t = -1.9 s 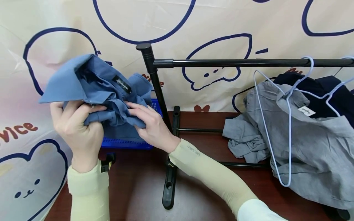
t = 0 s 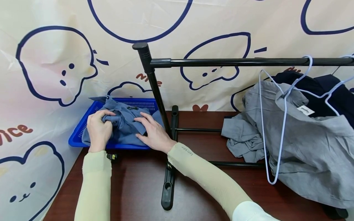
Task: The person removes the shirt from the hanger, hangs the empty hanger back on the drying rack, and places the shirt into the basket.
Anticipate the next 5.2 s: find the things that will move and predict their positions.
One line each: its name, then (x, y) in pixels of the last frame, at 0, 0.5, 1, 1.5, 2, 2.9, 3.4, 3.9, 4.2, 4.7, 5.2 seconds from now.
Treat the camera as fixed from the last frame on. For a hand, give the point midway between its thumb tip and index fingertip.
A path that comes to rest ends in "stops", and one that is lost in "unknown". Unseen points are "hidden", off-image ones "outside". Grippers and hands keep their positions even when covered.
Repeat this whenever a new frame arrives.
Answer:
left hand: (106, 116) (108, 114) (109, 109) (107, 97) (109, 90) (128, 92) (151, 85) (179, 69) (194, 65) (201, 62) (200, 59)
right hand: (131, 127) (132, 129) (131, 127) (134, 130) (139, 137) (155, 142) (163, 140) (168, 136) (171, 135) (181, 130) (193, 125)

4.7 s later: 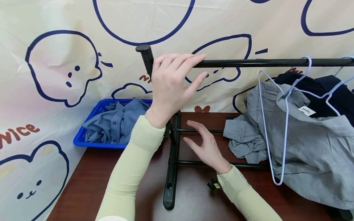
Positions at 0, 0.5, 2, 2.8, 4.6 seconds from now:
right hand: (183, 130) (195, 125) (238, 124) (269, 121) unknown

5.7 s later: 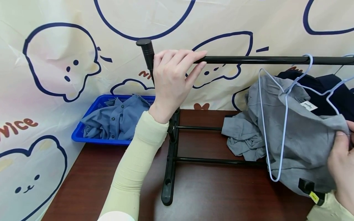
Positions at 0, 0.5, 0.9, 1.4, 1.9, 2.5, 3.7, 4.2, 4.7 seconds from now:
gray collared shirt: (299, 136) (291, 138) (285, 139) (278, 141) (261, 147) (247, 145) (220, 150) (224, 148) (224, 154)
light blue wire hanger: (329, 98) (318, 104) (310, 108) (302, 113) (269, 121) (256, 123) (223, 130) (231, 125) (237, 131)
left hand: (202, 56) (203, 55) (203, 56) (203, 56) (203, 55) (202, 55) (202, 58) (206, 99) (210, 129)

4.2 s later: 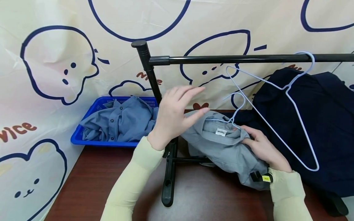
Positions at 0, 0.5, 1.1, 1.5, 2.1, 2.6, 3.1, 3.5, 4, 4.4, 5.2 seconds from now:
gray collared shirt: (223, 147) (224, 154) (210, 165) (207, 170) (207, 166) (214, 165) (214, 162) (213, 160) (209, 159) (205, 160) (206, 155)
light blue wire hanger: (230, 125) (235, 131) (213, 144) (208, 147) (209, 144) (215, 140) (215, 137) (214, 134) (206, 135) (199, 137) (189, 132)
left hand: (203, 100) (208, 130) (186, 147) (183, 147) (187, 150) (188, 149) (180, 138) (178, 137) (185, 137) (191, 138) (183, 129)
right hand: (231, 133) (237, 138) (218, 149) (210, 148) (226, 147) (233, 147) (237, 144) (238, 144) (232, 144) (226, 144) (243, 138)

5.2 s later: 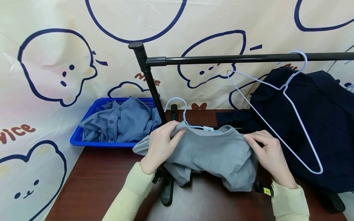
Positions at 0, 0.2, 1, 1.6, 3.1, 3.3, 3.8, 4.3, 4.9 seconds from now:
gray collared shirt: (204, 153) (204, 153) (202, 152) (201, 151) (197, 148) (197, 149) (199, 159) stops
light blue wire hanger: (186, 132) (188, 132) (182, 129) (178, 126) (174, 128) (176, 128) (178, 134) (179, 132) (179, 129)
left hand: (181, 129) (182, 128) (178, 128) (175, 125) (174, 127) (174, 128) (175, 136) (176, 133) (176, 130)
right hand: (240, 137) (241, 135) (241, 132) (242, 134) (233, 140) (234, 140) (225, 139) (232, 160) (242, 168)

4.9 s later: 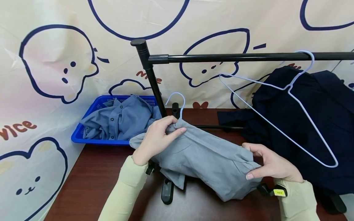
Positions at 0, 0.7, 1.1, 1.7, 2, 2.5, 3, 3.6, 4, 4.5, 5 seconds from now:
gray collared shirt: (200, 158) (199, 155) (198, 152) (197, 150) (196, 153) (189, 154) (187, 158) (192, 161) (192, 161) (192, 163) (192, 164)
light blue wire hanger: (180, 128) (177, 126) (176, 124) (175, 122) (179, 124) (188, 129) (192, 133) (188, 135) (188, 135) (190, 137) (191, 137)
left hand: (178, 129) (175, 125) (174, 123) (170, 123) (172, 127) (179, 130) (185, 135) (180, 135) (181, 135) (182, 137) (182, 138)
right hand: (243, 169) (240, 162) (241, 152) (234, 138) (226, 139) (204, 137) (198, 142) (225, 135) (236, 132) (227, 142) (229, 142)

